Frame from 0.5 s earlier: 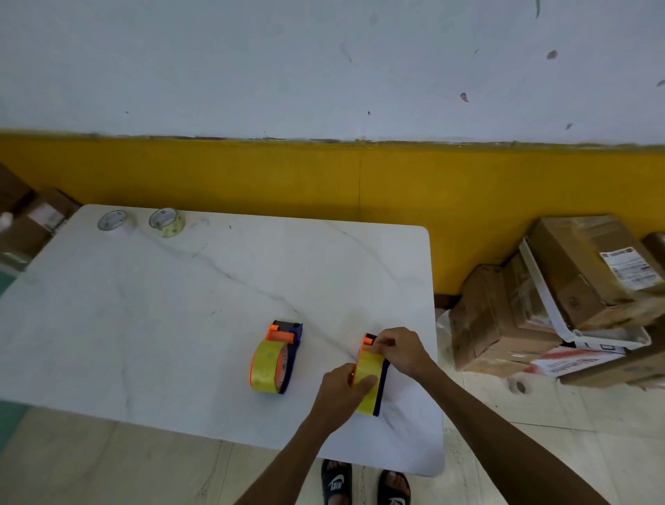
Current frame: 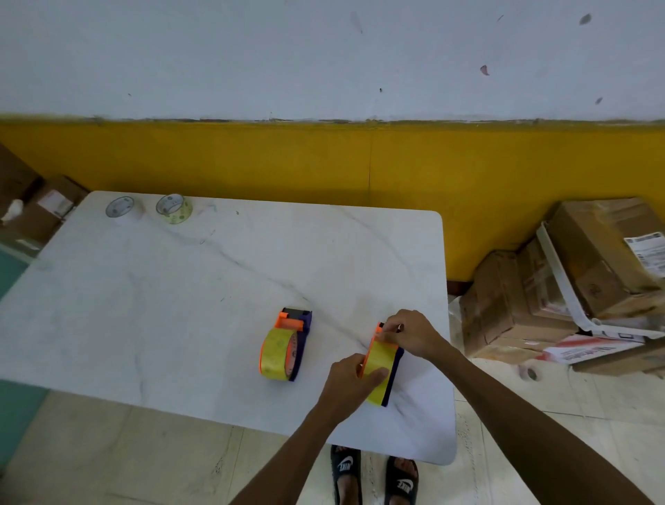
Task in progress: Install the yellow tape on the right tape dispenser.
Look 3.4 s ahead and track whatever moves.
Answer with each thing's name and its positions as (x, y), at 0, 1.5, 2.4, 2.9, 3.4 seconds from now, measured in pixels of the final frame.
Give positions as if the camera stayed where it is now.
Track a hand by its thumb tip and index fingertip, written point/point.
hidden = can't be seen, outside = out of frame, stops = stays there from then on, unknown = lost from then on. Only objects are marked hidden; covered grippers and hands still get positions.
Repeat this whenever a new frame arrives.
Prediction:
blue and orange tape dispenser with yellow tape: (382, 364) (381, 365) (382, 324) (382, 316) (375, 319)
left hand: (385, 367)/(370, 377) (393, 388)/(356, 369) (393, 331)/(361, 330) (389, 328)/(363, 327) (393, 331)/(366, 332)
right hand: (382, 336)/(382, 339) (413, 315)/(416, 319) (409, 309)/(404, 300) (394, 298)/(380, 293) (396, 307)/(366, 310)

